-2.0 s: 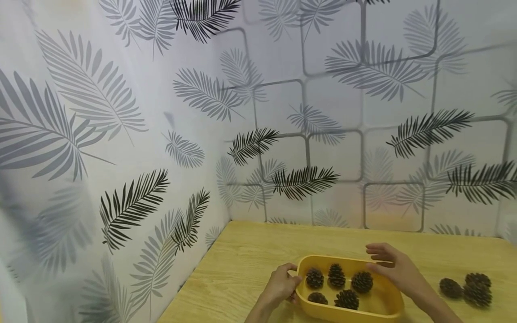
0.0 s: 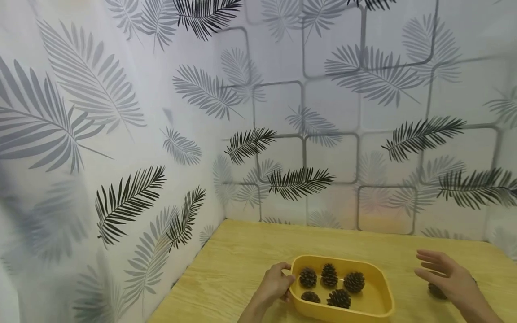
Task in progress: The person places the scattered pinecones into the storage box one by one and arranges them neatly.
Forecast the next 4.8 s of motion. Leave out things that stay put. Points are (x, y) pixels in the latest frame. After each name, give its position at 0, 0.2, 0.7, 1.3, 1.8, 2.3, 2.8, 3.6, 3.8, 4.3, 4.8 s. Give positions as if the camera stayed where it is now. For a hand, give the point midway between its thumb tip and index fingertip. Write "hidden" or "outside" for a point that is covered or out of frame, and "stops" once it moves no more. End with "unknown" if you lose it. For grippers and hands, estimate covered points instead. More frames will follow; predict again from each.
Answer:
small oval brown pinecone: (438, 290) (438, 290) (438, 290) (438, 290) (438, 290) (438, 290) (436, 287) (428, 288) (427, 287) (423, 284) (418, 278)
right hand: (404, 250) (408, 251) (414, 255) (415, 258) (412, 260) (411, 269) (411, 277) (408, 279) (407, 277) (403, 270) (400, 263)

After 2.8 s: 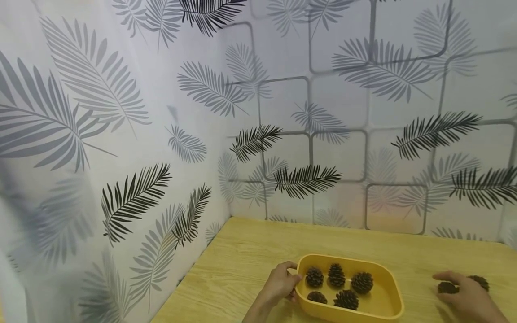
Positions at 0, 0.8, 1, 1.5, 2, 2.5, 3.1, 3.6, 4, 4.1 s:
small oval brown pinecone: (448, 290) (440, 291) (439, 290) (434, 286) (430, 280) (425, 273) (419, 268) (410, 266) (399, 271) (397, 271)
right hand: (422, 279) (418, 281) (417, 278) (413, 271) (410, 264) (407, 257) (402, 252) (395, 250) (386, 256) (385, 256)

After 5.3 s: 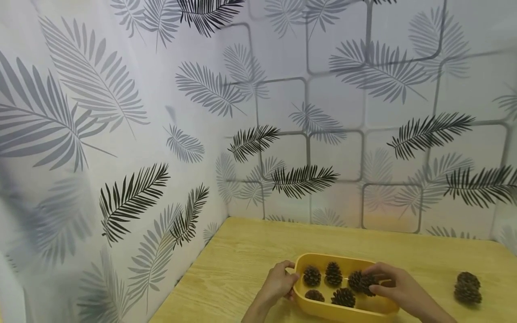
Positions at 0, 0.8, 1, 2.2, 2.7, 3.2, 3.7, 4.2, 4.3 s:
small oval brown pinecone: (370, 284) (367, 293) (367, 295) (364, 305) stops
right hand: (358, 270) (355, 278) (355, 280) (355, 289) (356, 284) (356, 279) (359, 277) (364, 272) (364, 270)

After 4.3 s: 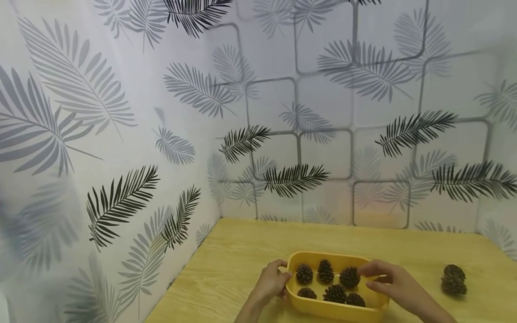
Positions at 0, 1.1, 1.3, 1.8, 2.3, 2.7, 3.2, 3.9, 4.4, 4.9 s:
right hand: (354, 266) (378, 250) (382, 251) (397, 249) (412, 245) (423, 244) (437, 250) (436, 256) (431, 262) (426, 273)

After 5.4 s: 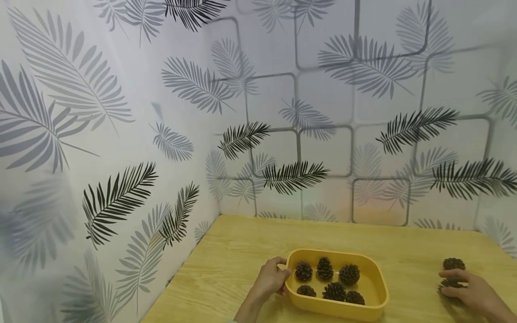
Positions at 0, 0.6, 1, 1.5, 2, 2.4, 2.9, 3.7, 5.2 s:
spiky brown pinecone: (451, 288) (447, 286) (445, 283) (440, 279) (428, 270) (419, 263) (409, 261) (380, 261) (368, 266)
right hand: (426, 274) (421, 275) (417, 271) (412, 265) (403, 255) (397, 251) (390, 250) (361, 250) (349, 258)

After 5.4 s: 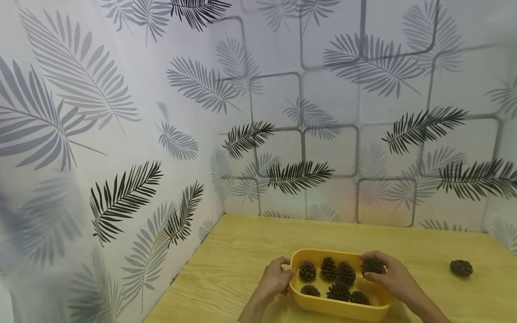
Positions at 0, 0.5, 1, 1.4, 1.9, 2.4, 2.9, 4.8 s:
spiky brown pinecone: (372, 267) (367, 276) stops
right hand: (353, 259) (355, 260) (356, 258) (357, 256) (369, 250) (390, 244) (412, 241) unknown

